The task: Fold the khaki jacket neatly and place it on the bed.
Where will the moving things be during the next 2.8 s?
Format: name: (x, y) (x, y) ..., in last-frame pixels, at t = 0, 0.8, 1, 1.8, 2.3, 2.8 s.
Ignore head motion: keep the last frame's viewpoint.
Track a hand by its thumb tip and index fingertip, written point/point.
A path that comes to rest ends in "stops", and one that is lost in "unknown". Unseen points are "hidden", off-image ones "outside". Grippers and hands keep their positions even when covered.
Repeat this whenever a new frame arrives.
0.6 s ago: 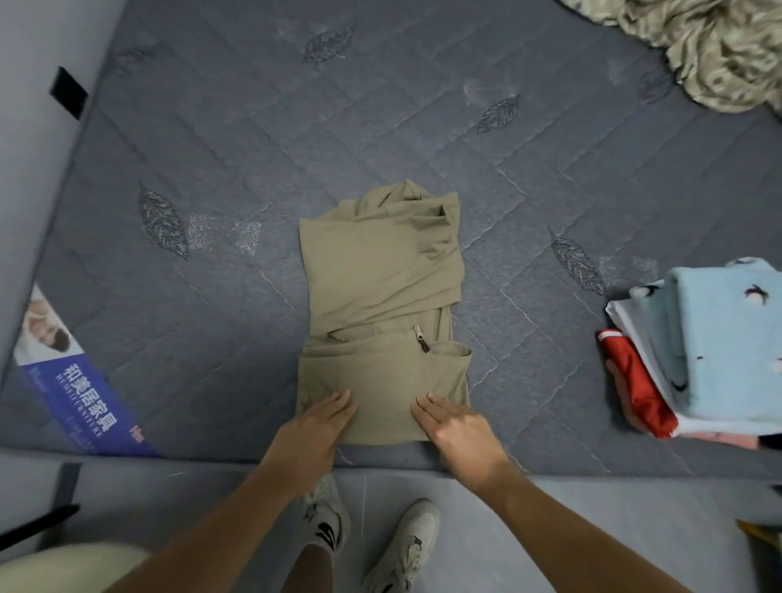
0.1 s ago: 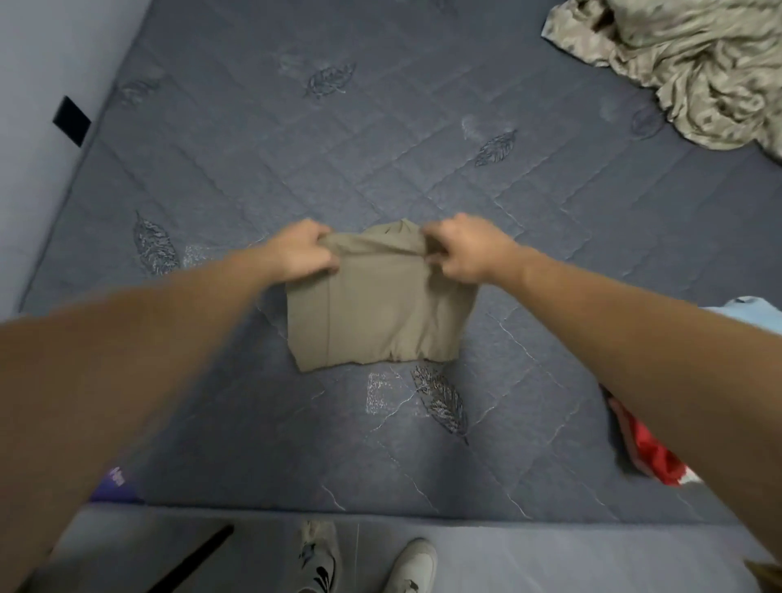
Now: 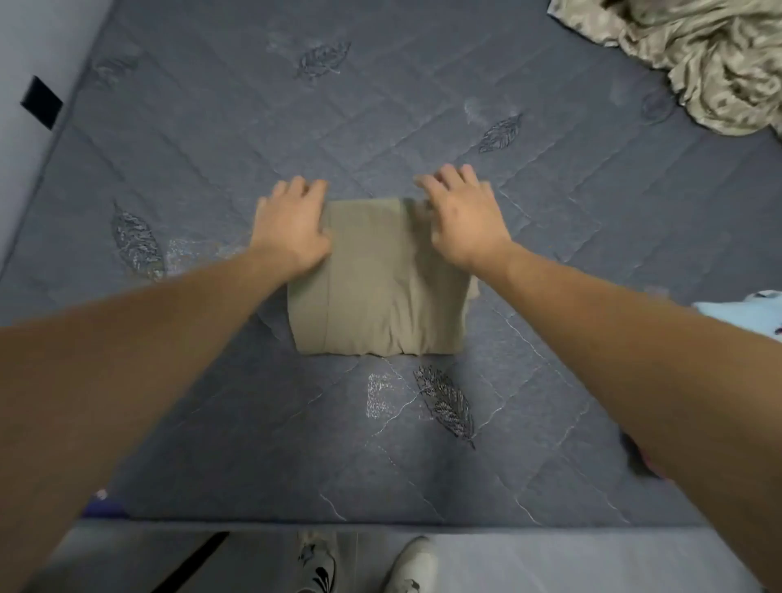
khaki jacket: (379, 279) (383, 281) (385, 281) outside outside outside
left hand: (324, 231)/(321, 198) (331, 263)/(292, 262) (349, 268)/(336, 266) outside outside outside
right hand: (442, 226)/(426, 195) (433, 266)/(466, 262) (423, 258)/(438, 262) outside outside outside

